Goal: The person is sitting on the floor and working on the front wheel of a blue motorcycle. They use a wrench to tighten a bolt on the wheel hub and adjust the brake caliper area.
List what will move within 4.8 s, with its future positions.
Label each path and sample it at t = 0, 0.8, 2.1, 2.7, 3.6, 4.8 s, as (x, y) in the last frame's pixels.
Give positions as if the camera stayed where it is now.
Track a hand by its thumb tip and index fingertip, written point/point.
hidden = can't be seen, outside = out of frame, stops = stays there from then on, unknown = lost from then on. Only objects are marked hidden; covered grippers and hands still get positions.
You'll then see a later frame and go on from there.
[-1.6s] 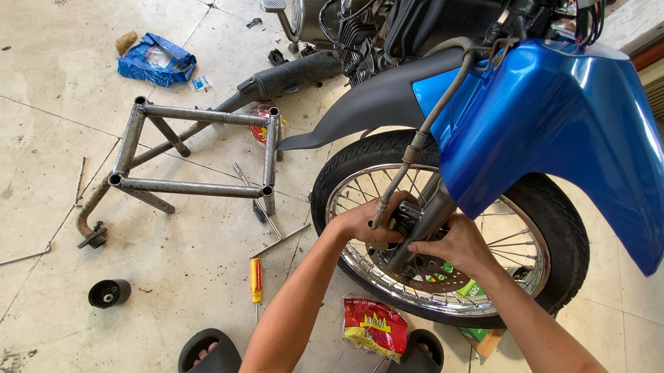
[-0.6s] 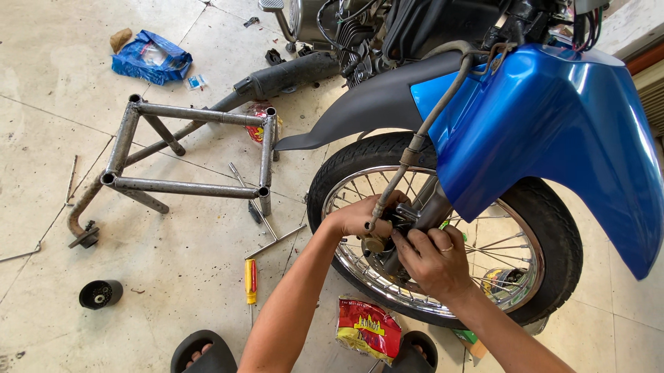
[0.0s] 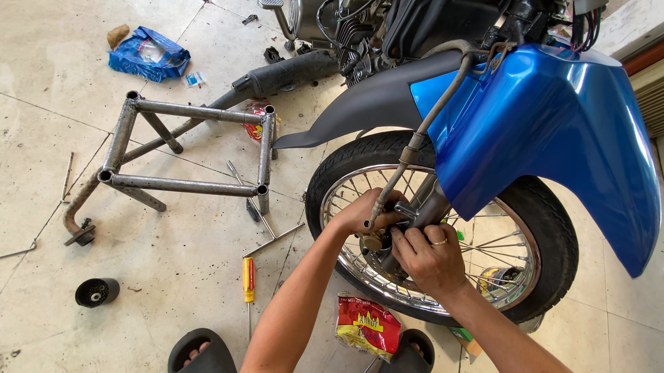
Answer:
left hand: (405, 215)/(407, 209) (403, 213)/(406, 205) (404, 208)/(399, 222) (399, 216)/(394, 220) (391, 221)/(391, 224) (389, 219)/(393, 220)

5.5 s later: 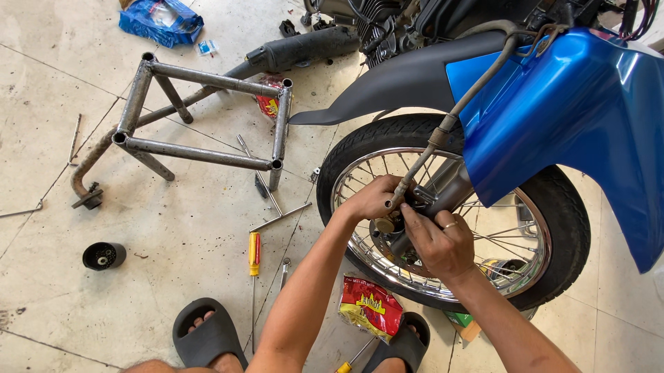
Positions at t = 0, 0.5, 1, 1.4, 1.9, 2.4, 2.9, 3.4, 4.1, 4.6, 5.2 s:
silver ring wrench: (283, 278) (283, 278) hidden hidden hidden hidden (377, 288) (465, 267) (406, 263) (467, 265) (409, 265)
brake caliper: (389, 218) (389, 217) (389, 215) (388, 216) (391, 218) (403, 207) (393, 216) stops
left hand: (400, 200)/(410, 201) (397, 199)/(416, 189) (407, 180)/(419, 181) (409, 184)/(418, 186) (411, 217)/(415, 201) (416, 221)/(421, 203) stops
right hand: (410, 219)/(404, 204) (407, 216)/(403, 200) (409, 218)/(405, 198) (406, 218)/(406, 198) (401, 215)/(408, 207) (285, 315)/(287, 312) (376, 290)/(376, 283) (445, 243)/(447, 246) (408, 249)/(397, 252) (445, 247)/(449, 252) (408, 249)/(402, 262)

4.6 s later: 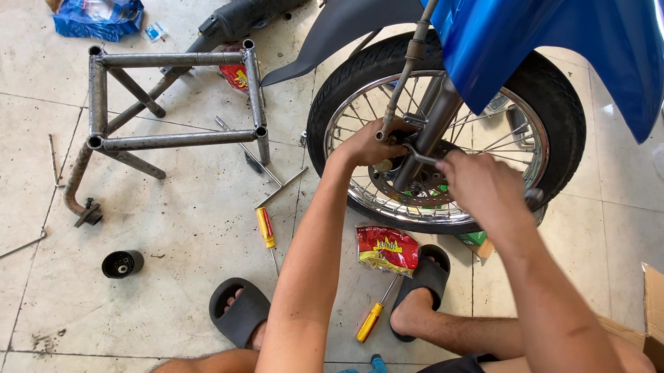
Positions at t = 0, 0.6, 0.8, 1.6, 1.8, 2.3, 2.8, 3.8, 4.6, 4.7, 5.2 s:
silver ring wrench: (467, 173) (412, 191) (425, 196) (449, 187) (433, 194) (460, 176) (447, 187) (468, 155) (466, 174) (456, 186) (432, 169)
left hand: (407, 155)/(415, 129) (407, 152)/(413, 130) (407, 156)/(411, 132) (405, 154)/(412, 132) (407, 154)/(412, 132) (406, 153)/(412, 131) (408, 153)/(413, 130) (404, 151)/(414, 129) (404, 175)/(405, 127) (393, 187)/(404, 124) (383, 180)/(399, 123)
right hand: (443, 170)/(448, 175) (408, 182)/(406, 197) (414, 185)/(412, 195) (435, 184)/(448, 211) (425, 187)/(433, 209) (449, 169)/(469, 191) (439, 183)/(452, 214) (461, 157)/(496, 171) (461, 172)/(480, 184) (451, 185)/(471, 196) (425, 167)/(441, 170)

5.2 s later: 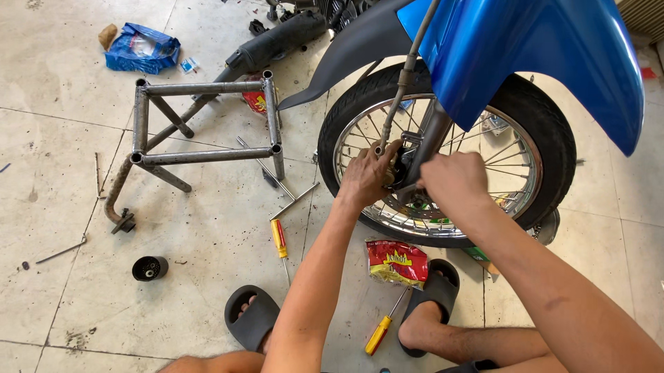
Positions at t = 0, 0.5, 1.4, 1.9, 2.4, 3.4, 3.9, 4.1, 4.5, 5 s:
silver ring wrench: (431, 183) (433, 220) (430, 224) (434, 209) (428, 185) (427, 188) (430, 221) (443, 204) (437, 212) (435, 184)
right hand: (424, 182)/(439, 185) (433, 219)/(441, 233) (432, 238)/(436, 236) (446, 214)/(447, 217) (441, 186)/(436, 192) (436, 182)/(436, 190) (449, 242)/(450, 238) (467, 215)/(468, 219) (457, 222)/(454, 227) (460, 184)/(455, 192)

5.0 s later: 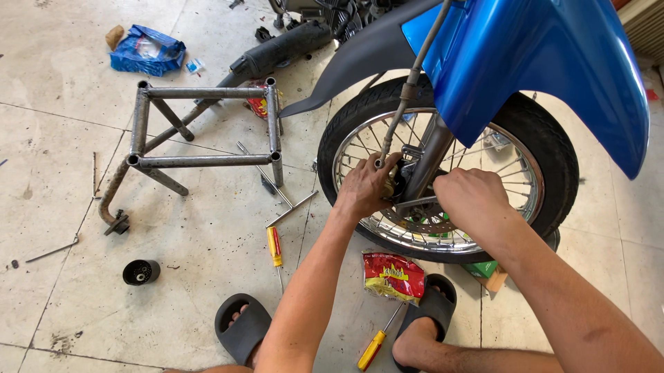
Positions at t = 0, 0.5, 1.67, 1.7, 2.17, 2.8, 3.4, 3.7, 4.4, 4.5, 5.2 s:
silver ring wrench: (436, 199) (447, 212) (431, 205) (432, 205) (439, 210) (412, 275) (399, 312) stops
spoked motorcycle front wheel: (446, 172) (446, 172) (446, 172) (446, 172) (446, 172) (446, 172) (446, 172) (448, 177) (459, 175) (458, 177) (437, 208)
front fork with blue fender: (525, 54) (525, 54) (525, 54) (525, 54) (525, 54) (525, 54) (525, 54) (533, 50) (534, 54) (530, 54) (491, 89)
brake caliper: (391, 183) (392, 182) (386, 180) (386, 179) (387, 176) (430, 203) stops
left hand: (388, 208)/(398, 154) (389, 208)/(398, 152) (388, 206)/(397, 151) (388, 205)/(397, 151) (388, 207)/(397, 152) (441, 194)/(413, 127) (444, 147)/(422, 140) (448, 138)/(432, 141) (455, 140)/(440, 147) (447, 139)/(434, 147) (407, 119)/(393, 122)
right hand: (461, 197)/(455, 205) (473, 215)/(468, 226) (446, 205)/(453, 213) (447, 206)/(453, 215) (442, 217)/(455, 227) (405, 268)/(413, 273) (462, 169)/(464, 155) (486, 120)/(517, 93) (563, 164)/(590, 149) (556, 164)/(586, 150) (478, 227)/(523, 193)

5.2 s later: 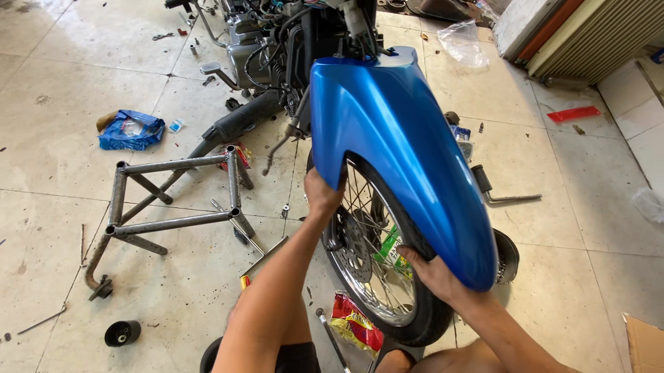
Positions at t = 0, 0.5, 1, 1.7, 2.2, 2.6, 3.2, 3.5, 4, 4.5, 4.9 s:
spoked motorcycle front wheel: (379, 243) (380, 239) (375, 232) (374, 243) (382, 229) (385, 228) (391, 237) (385, 229) (381, 223) stops
front fork with blue fender: (394, 145) (399, 144) (388, 120) (397, 143) (412, 122) stops
grey brake hose: (294, 122) (294, 122) (294, 122) (294, 122) (294, 122) (294, 122) (312, 147) (304, 148) (309, 142) (308, 152) (307, 156)
left hand: (344, 171)/(334, 174) (346, 174)/(336, 170) (338, 157)/(326, 157) (347, 181)/(322, 173) (366, 183)/(340, 170) (358, 215)/(345, 202) (311, 156)/(311, 159) (303, 164)/(308, 163) (299, 210)/(305, 207) (299, 218)/(309, 214) (297, 217)/(308, 220)
right hand: (400, 258)/(434, 224) (400, 224)/(417, 199) (414, 321)/(451, 310) (473, 292)/(476, 279) (422, 304)/(427, 275) (425, 270)/(422, 241) (354, 301)/(337, 272) (342, 290)/(329, 268) (344, 267)/(330, 239) (302, 217)/(305, 205) (298, 189)/(302, 196)

